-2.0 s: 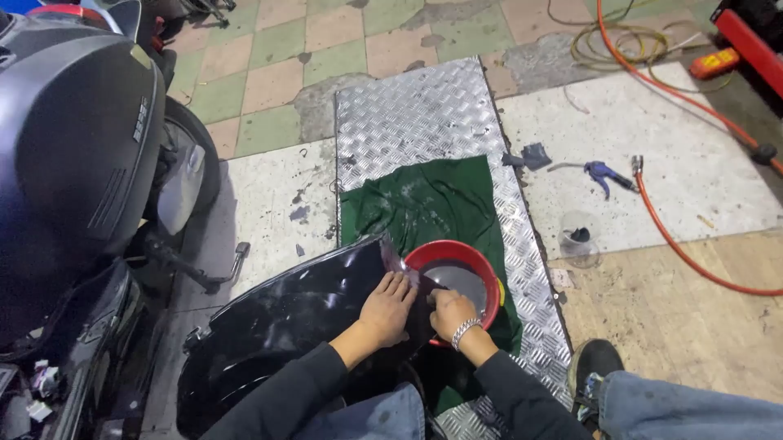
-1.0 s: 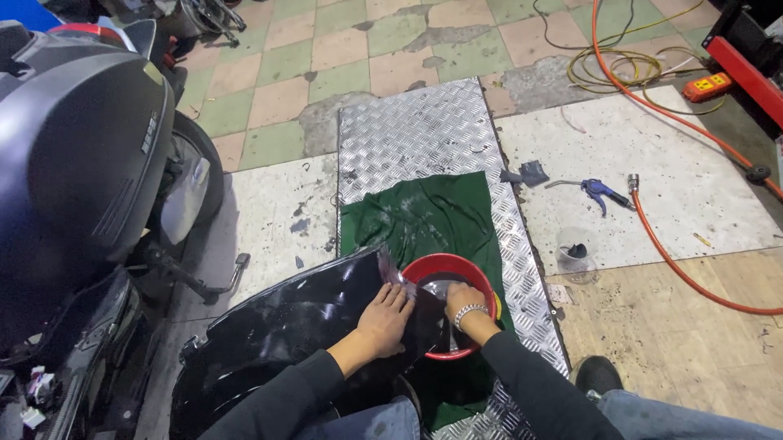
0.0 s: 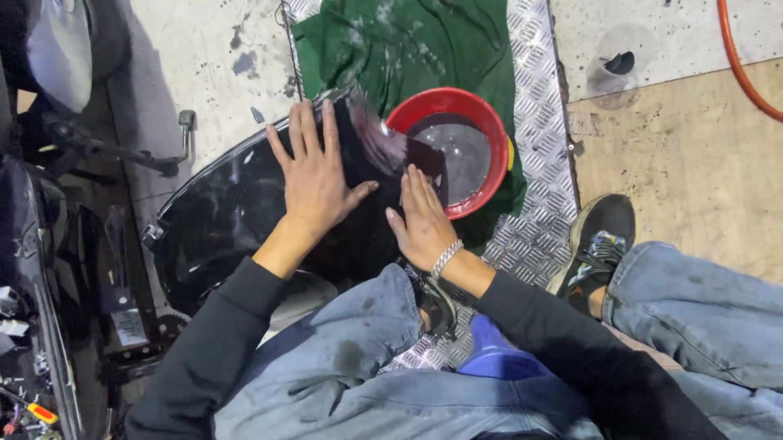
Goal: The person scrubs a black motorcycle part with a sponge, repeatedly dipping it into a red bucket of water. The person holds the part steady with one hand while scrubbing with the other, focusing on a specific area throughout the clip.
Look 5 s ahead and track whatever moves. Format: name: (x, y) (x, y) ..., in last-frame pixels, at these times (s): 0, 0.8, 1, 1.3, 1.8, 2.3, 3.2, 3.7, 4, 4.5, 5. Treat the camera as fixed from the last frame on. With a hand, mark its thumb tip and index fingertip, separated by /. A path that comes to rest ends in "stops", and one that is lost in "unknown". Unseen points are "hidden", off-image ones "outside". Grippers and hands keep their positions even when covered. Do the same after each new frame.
small dark sanding sponge: (414, 178) (411, 168) hidden hidden hidden hidden (411, 162) (411, 164) (411, 164) hidden hidden
right hand: (389, 213)/(403, 178) (391, 186)/(404, 161) (397, 148)/(406, 136) (394, 163)/(404, 147) (396, 143)/(403, 134) (397, 162)/(408, 146) (386, 179)/(403, 157) (392, 148)/(405, 138) (386, 183)/(404, 161) (394, 161)/(407, 145) (402, 145)/(412, 134)

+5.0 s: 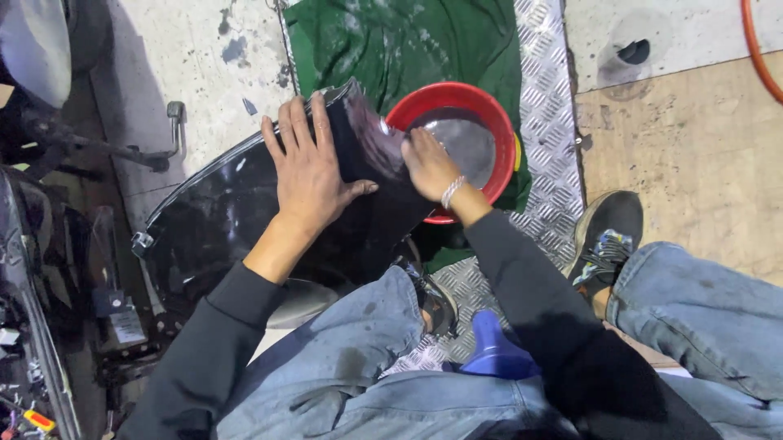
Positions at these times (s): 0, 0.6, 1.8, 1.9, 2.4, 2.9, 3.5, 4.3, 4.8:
small dark sanding sponge: hidden (425, 179) hidden hidden hidden (450, 187) (451, 184) (435, 188) (430, 176)
right hand: (402, 142)/(412, 129) (391, 201)/(423, 171) (411, 201)/(448, 179) (409, 210)/(445, 185) (415, 204)/(447, 183) (420, 194)/(451, 176) (423, 188)/(452, 175) (404, 201)/(431, 178) (422, 155)/(434, 142)

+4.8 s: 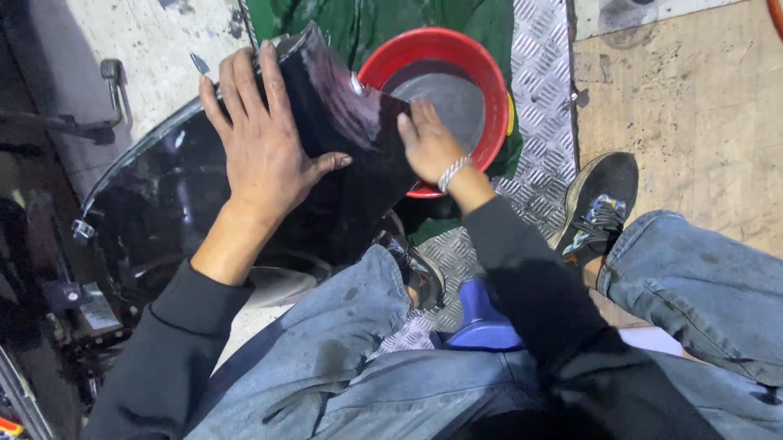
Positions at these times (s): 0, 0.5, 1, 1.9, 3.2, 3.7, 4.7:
small dark sanding sponge: (410, 141) (404, 128) (399, 115) (426, 117) (438, 130) (401, 143) (392, 171)
right hand: (400, 116)/(414, 100) (465, 107)/(461, 100) (400, 124)/(395, 116) (422, 120)/(418, 107) (422, 116)/(432, 125) (370, 179)/(390, 133) (345, 210)/(388, 160)

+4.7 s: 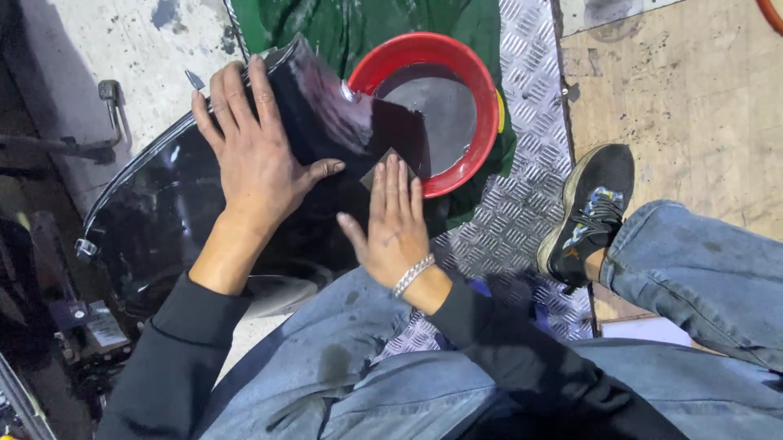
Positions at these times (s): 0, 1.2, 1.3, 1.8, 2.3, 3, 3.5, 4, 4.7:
small dark sanding sponge: (385, 175) (380, 108) (389, 109) (425, 114) (408, 120) (378, 130) hidden hidden hidden
right hand: (340, 216)/(381, 165) (364, 116)/(377, 96) (356, 132)/(368, 108) (421, 117)/(418, 110) (437, 124)/(440, 113) (358, 157)/(365, 120) (356, 132)/(366, 100) (354, 140)/(358, 106) (360, 136)/(364, 108)

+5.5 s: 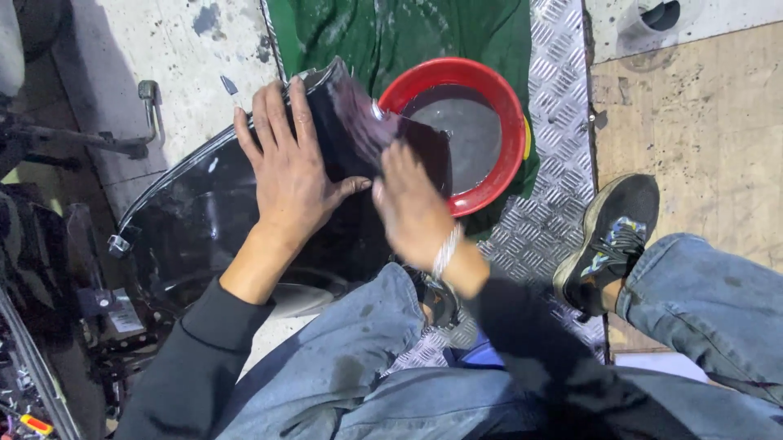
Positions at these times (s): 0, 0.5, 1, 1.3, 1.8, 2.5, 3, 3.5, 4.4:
small dark sanding sponge: (394, 161) (402, 159) (398, 176) (403, 171) (409, 161) (415, 137) (403, 167) (414, 134) hidden
right hand: (375, 187)/(384, 152) (379, 178)/(398, 144) (366, 213)/(390, 169) (369, 203)/(392, 162) (378, 186)/(399, 149) (395, 146)/(408, 124) (372, 201)/(388, 161) (400, 141)/(411, 121) (394, 139)/(396, 118)

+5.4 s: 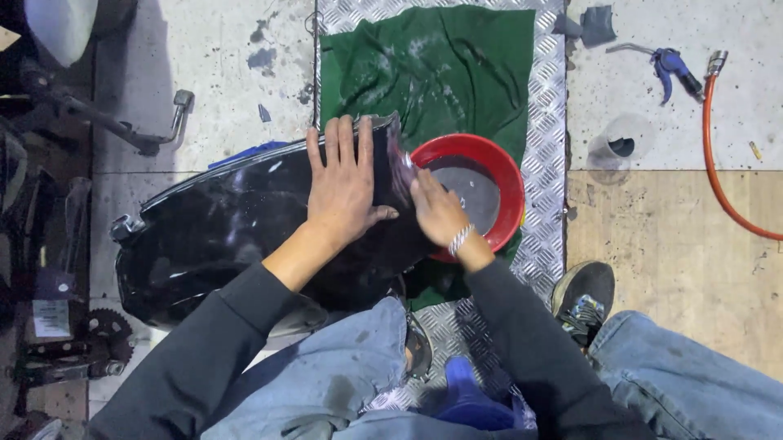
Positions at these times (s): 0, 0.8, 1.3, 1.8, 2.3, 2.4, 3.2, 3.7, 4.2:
black motorcycle body panel: (272, 226) (282, 223) (290, 220) (295, 217) (303, 216) stops
small dark sanding sponge: hidden (427, 173) (422, 189) (422, 204) (428, 206) (444, 199) (443, 188) (442, 182) (438, 193)
right hand: (412, 181)/(420, 172) (423, 178)/(423, 166) (413, 202)/(418, 180) (401, 227)/(409, 197) (412, 224)/(417, 198) (434, 202)/(440, 187) (468, 216)/(467, 202) (440, 175)/(434, 178) (410, 213)/(421, 195)

